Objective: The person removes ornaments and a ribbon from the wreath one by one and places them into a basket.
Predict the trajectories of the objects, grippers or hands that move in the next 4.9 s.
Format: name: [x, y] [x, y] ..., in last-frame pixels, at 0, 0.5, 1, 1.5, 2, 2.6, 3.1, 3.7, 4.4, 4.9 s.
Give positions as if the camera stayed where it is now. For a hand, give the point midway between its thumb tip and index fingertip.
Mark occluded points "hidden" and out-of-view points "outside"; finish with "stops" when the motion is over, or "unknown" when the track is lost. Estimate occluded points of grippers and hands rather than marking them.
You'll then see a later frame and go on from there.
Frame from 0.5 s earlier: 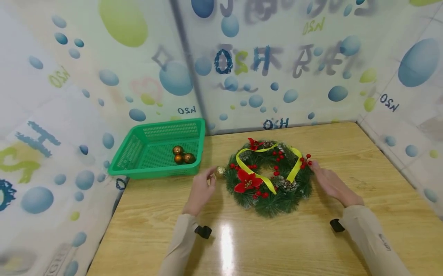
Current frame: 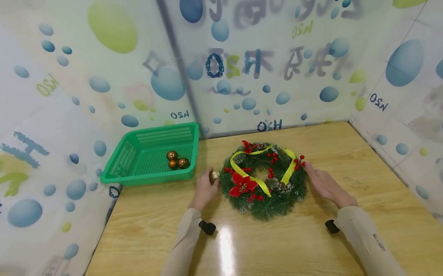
pale gold ball ornament: [215, 176] [214, 175] [218, 170] [222, 166] [216, 169] [212, 173] [213, 168] [196, 157] [166, 148] [148, 150]
left hand: [211, 174] [212, 172] [217, 168] [219, 164] [214, 168] [211, 171] [211, 165] [194, 153] [164, 145] [146, 146]

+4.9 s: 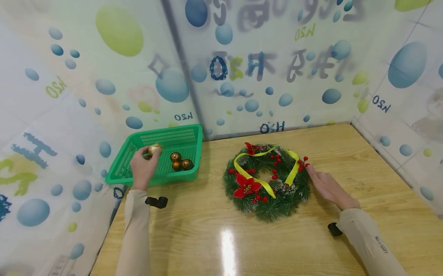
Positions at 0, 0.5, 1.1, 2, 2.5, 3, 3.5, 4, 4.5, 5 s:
pale gold ball ornament: [155, 150] [147, 149] [149, 174] stops
yellow ribbon: [246, 154] [246, 154] [246, 154] [246, 154] [246, 154] [246, 154] [245, 154] [242, 154] [236, 146] [222, 139]
left hand: [151, 147] [143, 148] [143, 150] [178, 148] [200, 147] [227, 152] [235, 157] [232, 154] [225, 144] [206, 135]

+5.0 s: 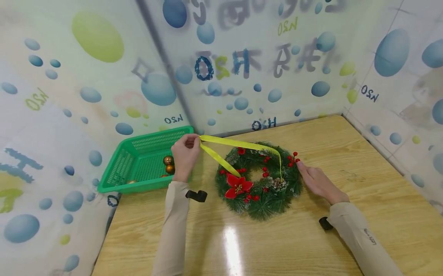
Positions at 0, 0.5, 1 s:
yellow ribbon: [212, 140] [187, 141] [172, 141]
left hand: [195, 137] [168, 134] [148, 134]

